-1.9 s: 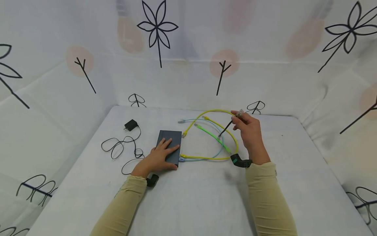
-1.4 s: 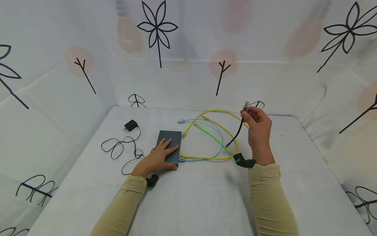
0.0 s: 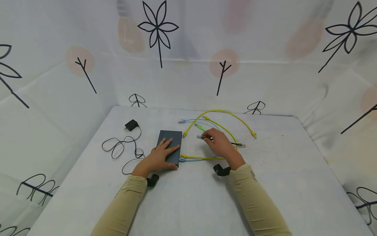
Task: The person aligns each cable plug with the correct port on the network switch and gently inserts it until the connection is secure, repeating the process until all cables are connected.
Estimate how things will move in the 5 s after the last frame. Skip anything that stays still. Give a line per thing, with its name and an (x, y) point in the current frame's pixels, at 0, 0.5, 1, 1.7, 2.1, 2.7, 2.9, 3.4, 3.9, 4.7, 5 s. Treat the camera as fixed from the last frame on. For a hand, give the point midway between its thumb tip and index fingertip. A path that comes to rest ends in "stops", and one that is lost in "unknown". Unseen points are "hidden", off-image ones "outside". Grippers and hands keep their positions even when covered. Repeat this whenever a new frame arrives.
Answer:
short black ethernet cable: (233, 144) (228, 145) (227, 150) (221, 151) (218, 152) (216, 153) (216, 153) (215, 153) (215, 153) (216, 156) (216, 156)
right hand: (208, 138) (204, 144) (200, 148) (196, 150) (194, 151) (193, 153) (192, 153) stops

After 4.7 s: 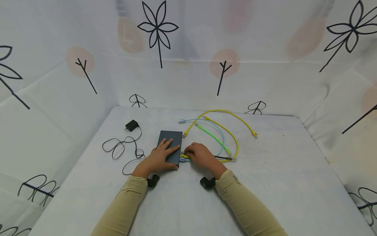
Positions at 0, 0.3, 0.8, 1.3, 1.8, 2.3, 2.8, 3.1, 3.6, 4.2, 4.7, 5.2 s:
short black ethernet cable: (216, 157) (216, 156) (215, 156) (215, 155) (214, 156) (214, 155) (217, 156) (189, 154) (193, 154) (207, 155) stops
right hand: (190, 154) (190, 154) (190, 154) (190, 153) (190, 153) (189, 154) (190, 154) (193, 154) (197, 152) (206, 146) (215, 142) (220, 143)

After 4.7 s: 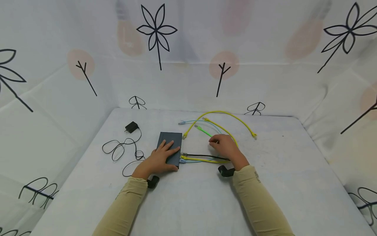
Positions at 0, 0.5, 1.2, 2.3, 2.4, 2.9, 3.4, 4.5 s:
short green ethernet cable: (209, 135) (209, 135) (214, 138) (215, 137) (215, 136) (220, 129) (217, 130) (212, 136)
right hand: (215, 143) (220, 144) (225, 143) (222, 138) (222, 137) (222, 136) (222, 132) (216, 141)

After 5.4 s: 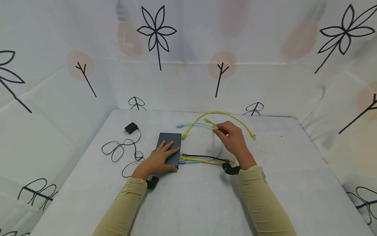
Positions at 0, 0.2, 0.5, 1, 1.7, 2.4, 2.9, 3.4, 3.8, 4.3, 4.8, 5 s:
short green ethernet cable: (216, 127) (217, 128) (221, 132) (220, 132) (223, 129) (212, 131) (202, 140) (222, 148) (219, 149) stops
right hand: (220, 130) (223, 128) (227, 123) (229, 121) (232, 121) (216, 132) (203, 141) (197, 148) (195, 150) (193, 152) stops

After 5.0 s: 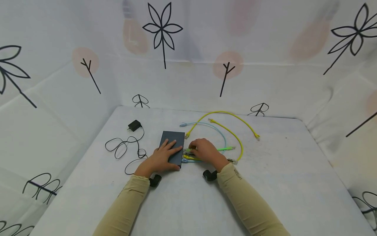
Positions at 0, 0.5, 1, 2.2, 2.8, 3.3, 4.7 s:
short green ethernet cable: (220, 149) (220, 151) (221, 152) (222, 153) (222, 152) (224, 152) (209, 154)
right hand: (194, 152) (193, 152) (194, 152) (193, 151) (193, 152) (192, 152) (205, 152)

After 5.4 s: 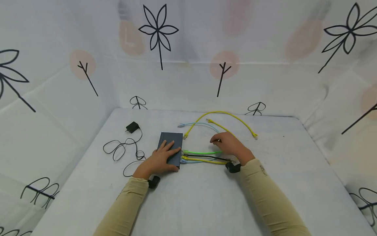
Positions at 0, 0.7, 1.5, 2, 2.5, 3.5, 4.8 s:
yellow ethernet cable: (221, 112) (221, 112) (221, 112) (221, 112) (221, 112) (230, 114) (229, 116)
right hand: (217, 144) (230, 136) (245, 134) (252, 136) (256, 138) (251, 144) (233, 140)

